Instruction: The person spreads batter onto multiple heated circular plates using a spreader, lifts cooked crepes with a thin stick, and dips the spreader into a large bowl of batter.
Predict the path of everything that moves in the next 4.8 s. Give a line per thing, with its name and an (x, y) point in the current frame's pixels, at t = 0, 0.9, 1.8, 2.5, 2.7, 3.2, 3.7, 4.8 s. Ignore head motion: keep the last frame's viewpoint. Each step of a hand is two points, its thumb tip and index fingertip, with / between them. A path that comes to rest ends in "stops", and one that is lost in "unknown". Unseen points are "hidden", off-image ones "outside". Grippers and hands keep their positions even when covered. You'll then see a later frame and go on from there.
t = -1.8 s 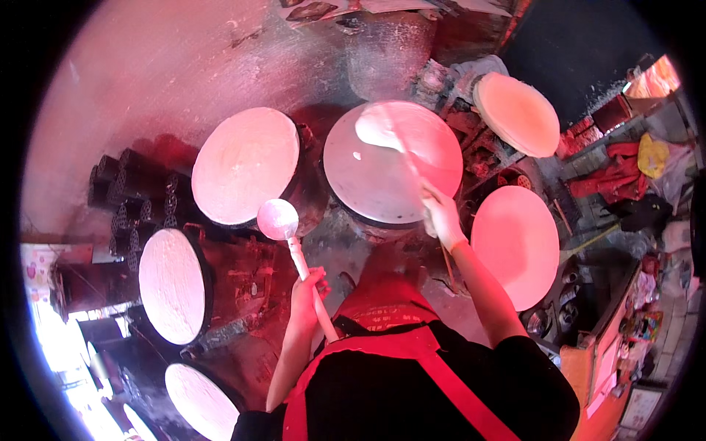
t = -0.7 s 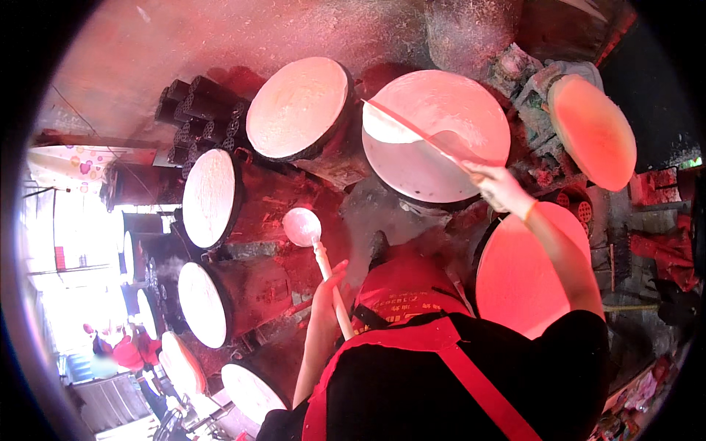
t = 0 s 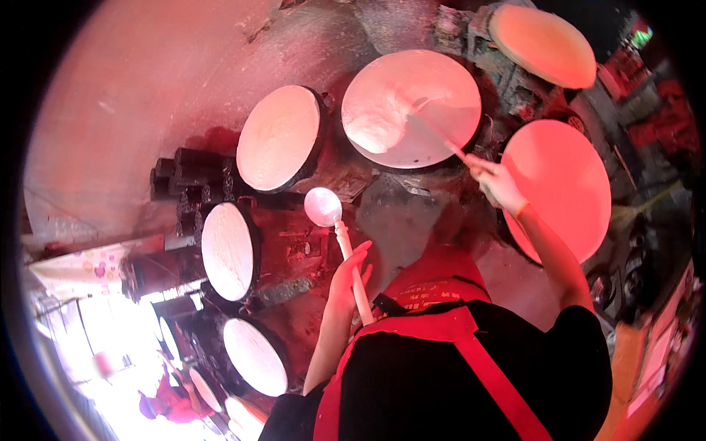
metal ladle with wooden handle: (343, 239) (295, 295) (345, 257) (370, 238) (372, 234) (380, 215) (397, 164) (278, 263)
long flat wooden spreader stick: (455, 149) (385, 170) (419, 177) (470, 151) (463, 152) (455, 149) (425, 178) (304, 176)
left hand: (363, 254)/(365, 245) (316, 312)/(318, 304) (369, 275)/(371, 264) (393, 259)/(393, 255) (383, 249)/(386, 247) (389, 227)/(389, 229) (405, 165)/(406, 166) (285, 270)/(290, 265)
right hand: (479, 171)/(472, 162) (386, 179)/(391, 165) (433, 192)/(424, 182) (471, 162)/(471, 148) (465, 161)/(463, 148) (471, 173)/(463, 155) (440, 200)/(436, 186) (313, 187)/(319, 180)

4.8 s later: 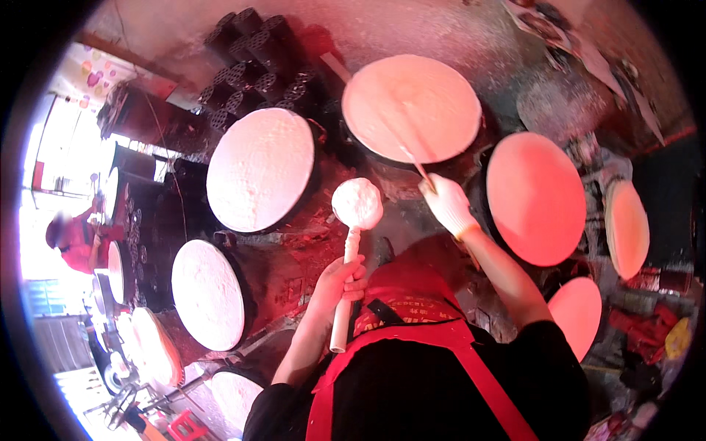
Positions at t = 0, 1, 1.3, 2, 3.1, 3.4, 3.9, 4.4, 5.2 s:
metal ladle with wooden handle: (352, 245) (355, 131) (359, 119) (404, 100) (368, 54) (326, 142) (309, 184) (322, 220) (331, 249)
long flat wooden spreader stick: (420, 168) (676, 182) (659, 258) (620, 291) (433, 126) (439, 145) (464, 139) (471, 127) (436, 124)
large round thin crepe: (410, 108) (629, 100) (652, 190) (628, 221) stops
left hand: (358, 259)/(364, 256) (348, 145)/(362, 141) (334, 126)/(355, 124) (400, 113)/(397, 107) (357, 80)/(358, 75) (338, 152)/(334, 159) (329, 194)/(329, 196) (344, 226)/(345, 231) (355, 254)/(361, 248)
right hand: (424, 187)/(429, 183) (676, 161)/(676, 163) (666, 244)/(664, 249) (624, 276)/(619, 275) (438, 134)/(436, 124) (437, 154)/(443, 144) (465, 148)/(466, 138) (474, 132)/(468, 119) (477, 132)/(461, 128)

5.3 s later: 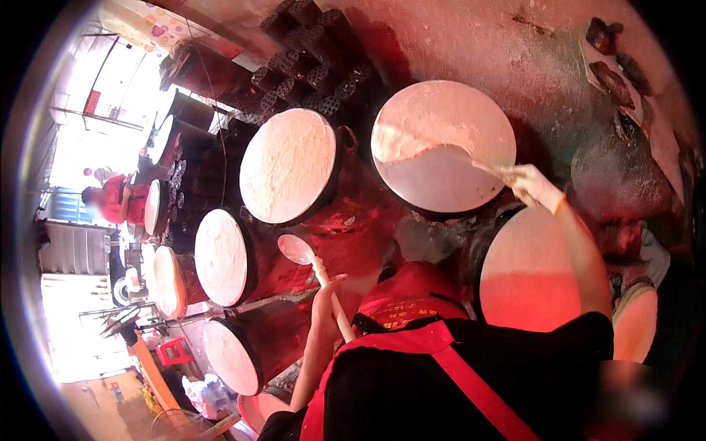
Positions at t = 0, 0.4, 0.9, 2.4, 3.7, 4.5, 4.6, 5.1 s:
metal ladle with wooden handle: (320, 271) (325, 253) (304, 250) (341, 268) (361, 243) (352, 213) (334, 227) (357, 283)
long flat wooden spreader stick: (483, 168) (498, 215) (463, 254) (448, 229) (464, 216) (455, 233) (404, 239) (319, 287)
left hand: (336, 281)/(345, 276) (339, 269)/(346, 270) (310, 263)/(318, 260) (349, 285)/(356, 278) (367, 255)/(367, 256) (354, 218)/(350, 221) (340, 238)/(335, 239) (349, 284)/(344, 293)
right hand: (510, 179)/(497, 166) (521, 237)/(514, 223) (455, 285)/(450, 268) (453, 253)/(454, 236) (463, 232)/(469, 220) (443, 254)/(453, 241) (406, 268)/(416, 254) (340, 312)/(354, 297)

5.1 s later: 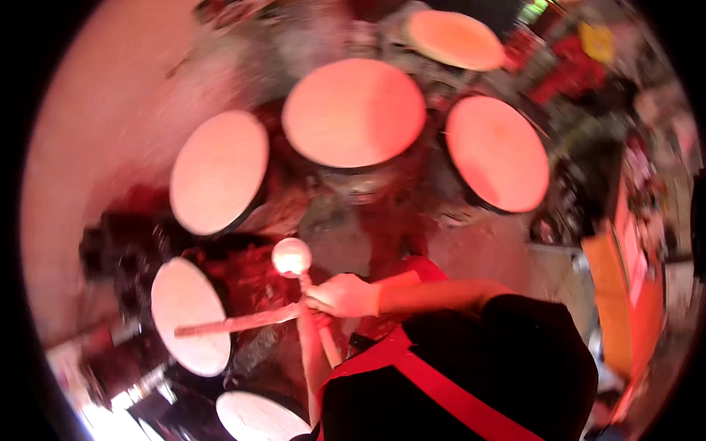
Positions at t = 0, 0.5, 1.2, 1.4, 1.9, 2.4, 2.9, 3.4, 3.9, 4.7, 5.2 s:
metal ladle with wooden handle: (306, 287) (383, 257) (432, 238) (431, 246) (433, 251) (432, 213) (393, 151) (406, 209) (475, 392) (470, 412) outside
long flat wooden spreader stick: (281, 314) (394, 271) (443, 257) (447, 265) (449, 267) (442, 236) (395, 174) (423, 228) (424, 379) (466, 418) outside
large round thin crepe: (498, 153) (498, 153) (498, 153) (498, 153) (496, 156) (516, 86) (471, 43) (466, 48) stops
left hand: (304, 295)/(312, 304) (376, 263)/(389, 256) (429, 250)/(440, 239) (432, 257)/(437, 249) (436, 259)/(438, 253) (437, 220)/(438, 217) (397, 157)/(402, 165) (409, 217)/(414, 213) (476, 393)/(480, 384) (467, 412)/(470, 412) outside
right hand: (315, 305)/(307, 287) (529, 133)/(526, 128) (503, 114)/(497, 103) (483, 106)/(475, 96) (495, 100)/(493, 101) (537, 33)/(532, 31) (489, 60)/(485, 53) (451, 107)/(438, 91) (478, 333)/(479, 320) (468, 403)/(461, 414) (483, 411)/(482, 431)

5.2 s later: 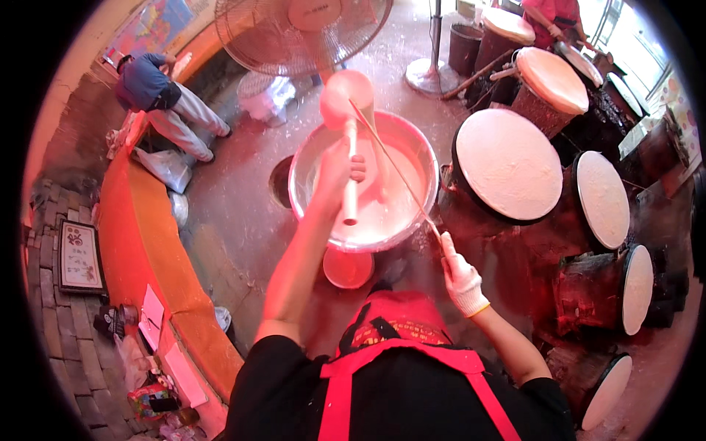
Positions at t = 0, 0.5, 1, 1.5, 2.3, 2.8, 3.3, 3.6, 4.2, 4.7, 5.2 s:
metal ladle with wooden handle: (350, 138) (355, 128) (469, 402) outside outside (499, 406) (480, 406) (465, 407) hidden hidden hidden
long flat wooden spreader stick: (410, 192) (448, 195) outside outside outside outside outside outside outside outside outside
left hand: (346, 135)/(356, 141) (356, 125)/(354, 136) (456, 399)/(450, 394) outside outside (491, 404)/(483, 399) (466, 407)/(454, 407) (455, 410)/(447, 408) unknown
right hand: (450, 265)/(451, 236) (438, 272)/(454, 251) outside/(398, 434) outside outside outside outside outside outside outside outside

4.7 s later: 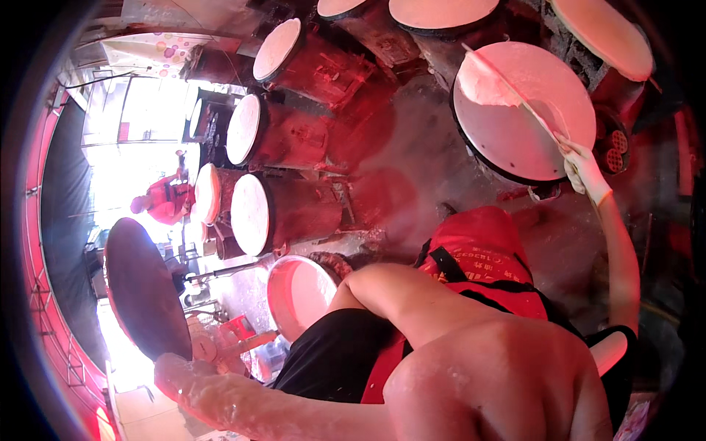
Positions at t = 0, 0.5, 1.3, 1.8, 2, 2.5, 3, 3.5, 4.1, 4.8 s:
metal ladle with wooden handle: (237, 402) (250, 397) (255, 167) (314, 196) (323, 189) (354, 189) (389, 192) (403, 180) (442, 156) (450, 137)
long flat wooden spreader stick: (538, 119) (543, 153) (452, 112) (498, 166) (466, 150) (481, 165) (555, 159) (532, 175) (537, 182) (553, 206)
left hand: outside outside/(517, 439) (288, 170)/(290, 189) (328, 209)/(330, 210) (335, 205)/(339, 203) (368, 208)/(372, 206) (401, 214)/(404, 212) (402, 198)/(405, 197) (445, 168)/(442, 174) (454, 147)/(456, 152)
right hand: (569, 149)/(560, 135) (584, 198)/(573, 184) (453, 115)/(452, 108) (498, 168)/(507, 161) (470, 143)/(468, 135) (485, 187)/(483, 178) (555, 167)/(557, 156) (533, 180)/(537, 165) (538, 206)/(542, 191) (553, 197)/(558, 185)

